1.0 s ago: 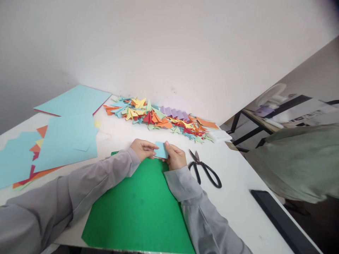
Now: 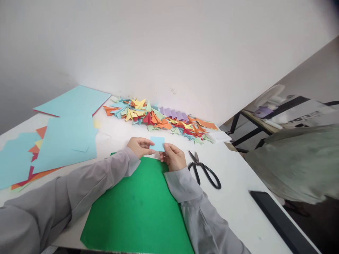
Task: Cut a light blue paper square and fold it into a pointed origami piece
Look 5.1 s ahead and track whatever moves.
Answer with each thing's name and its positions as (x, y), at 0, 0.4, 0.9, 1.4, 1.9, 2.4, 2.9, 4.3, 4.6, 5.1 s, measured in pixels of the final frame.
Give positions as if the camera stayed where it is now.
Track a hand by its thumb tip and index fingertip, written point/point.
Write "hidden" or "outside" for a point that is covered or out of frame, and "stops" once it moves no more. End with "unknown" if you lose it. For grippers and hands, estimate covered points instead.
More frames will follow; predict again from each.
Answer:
small light blue paper square: (157, 144) (157, 138) (154, 133) (156, 134) (159, 136) (160, 137) (161, 138) stops
left hand: (157, 154)/(154, 145) (157, 145)/(153, 141) (154, 139)/(151, 135) (155, 141)/(152, 136) (159, 143)/(155, 139) (160, 144)/(156, 140) (160, 144)/(157, 141) (161, 148)/(157, 141) (159, 147)/(157, 142) (158, 139)/(152, 139)
right hand: (164, 144)/(162, 146) (165, 141)/(161, 143) (162, 136)/(157, 142) (164, 137)/(159, 144) (168, 137)/(160, 147) (170, 138)/(162, 147) (169, 139)/(163, 148) (164, 146)/(163, 144) stops

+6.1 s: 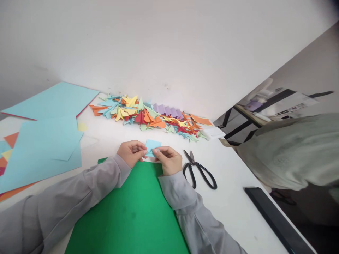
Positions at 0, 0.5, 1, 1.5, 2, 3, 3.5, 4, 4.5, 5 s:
left hand: (150, 152)/(146, 150) (152, 152)/(145, 149) (152, 153)/(145, 148) (154, 152)/(149, 154) (156, 159)/(152, 164) (155, 160)/(148, 164) (151, 161)/(148, 164) (149, 162)/(148, 163) (156, 160)/(151, 164) (157, 163)/(150, 164)
right hand: (153, 149)/(156, 150) (154, 147)/(163, 147) (155, 148)/(161, 146) (155, 151)/(160, 149) (154, 152)/(159, 149) (155, 152)/(160, 150) (156, 151)/(160, 149) (156, 151)/(160, 149) (152, 155)/(157, 152) (150, 154)/(155, 164)

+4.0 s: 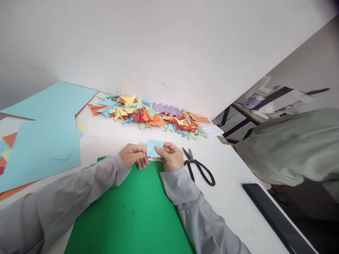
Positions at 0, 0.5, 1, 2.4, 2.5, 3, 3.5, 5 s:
small light blue paper square: (155, 148) (151, 150) (150, 151) (149, 153) (149, 154) (151, 152) (155, 150) (150, 152)
left hand: (148, 158)/(147, 159) (156, 156)/(150, 160) (156, 159)/(149, 161) (155, 163)/(152, 153) (154, 163)/(151, 153) (155, 162)/(150, 152) (154, 156)/(149, 147) (155, 158)/(153, 150)
right hand: (156, 147)/(159, 146) (151, 151)/(157, 148) (149, 150)/(155, 160) (146, 155)/(149, 166) (147, 155)/(148, 167) (151, 151)/(151, 162) (155, 147)/(154, 159) (154, 148)/(156, 164)

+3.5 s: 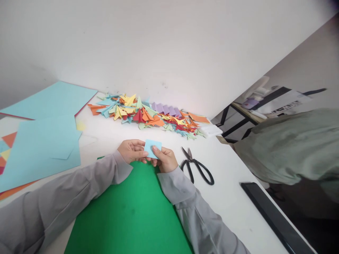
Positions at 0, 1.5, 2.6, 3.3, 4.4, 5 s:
left hand: (151, 155)/(148, 147) (152, 157)/(151, 149) (148, 146)/(144, 142) (141, 131)/(143, 140) (148, 144)/(143, 141) (148, 144)/(142, 140)
right hand: (153, 146)/(152, 158) (152, 147)/(154, 163) (148, 151)/(147, 163) (148, 149)/(147, 160) (150, 150)/(153, 140) (152, 150)/(153, 139)

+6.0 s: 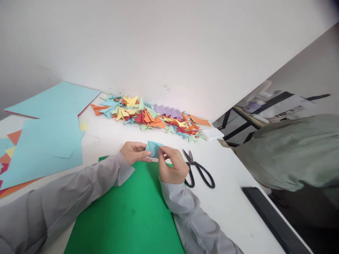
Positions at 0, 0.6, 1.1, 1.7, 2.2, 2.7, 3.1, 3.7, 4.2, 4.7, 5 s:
small light blue paper square: (154, 150) (146, 152) (149, 151) (147, 155) (146, 156) stops
left hand: (153, 151)/(153, 148) (152, 146)/(149, 149) (151, 148)/(150, 147) (152, 151)/(150, 150) (151, 149)/(149, 152) (147, 140)/(140, 154) (151, 149)/(147, 150) (150, 148)/(148, 151) (151, 146)/(145, 153) (153, 154)/(145, 156) (151, 147)/(145, 155)
right hand: (161, 153)/(158, 147) (153, 161)/(144, 156) (149, 153)/(154, 144) (145, 157)/(149, 156) (144, 157)/(149, 158) (144, 157)/(149, 158) (147, 154)/(148, 157) (145, 156)/(149, 159) stops

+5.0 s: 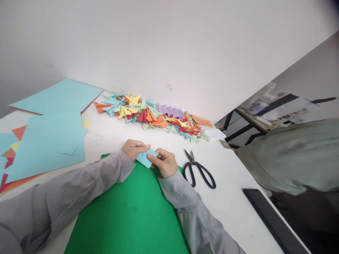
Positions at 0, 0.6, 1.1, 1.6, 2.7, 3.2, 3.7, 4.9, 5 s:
small light blue paper square: (147, 157) (147, 157) (147, 157) (146, 157) (146, 160) (146, 160) (145, 160) (147, 149) (147, 149)
left hand: (153, 146)/(147, 154) (155, 150)/(151, 149) (153, 151)/(152, 144) (154, 150)/(151, 146) (154, 153)/(151, 147) (153, 151)/(151, 149) (152, 150)/(150, 148) (153, 152)/(148, 141) (152, 151)/(148, 142)

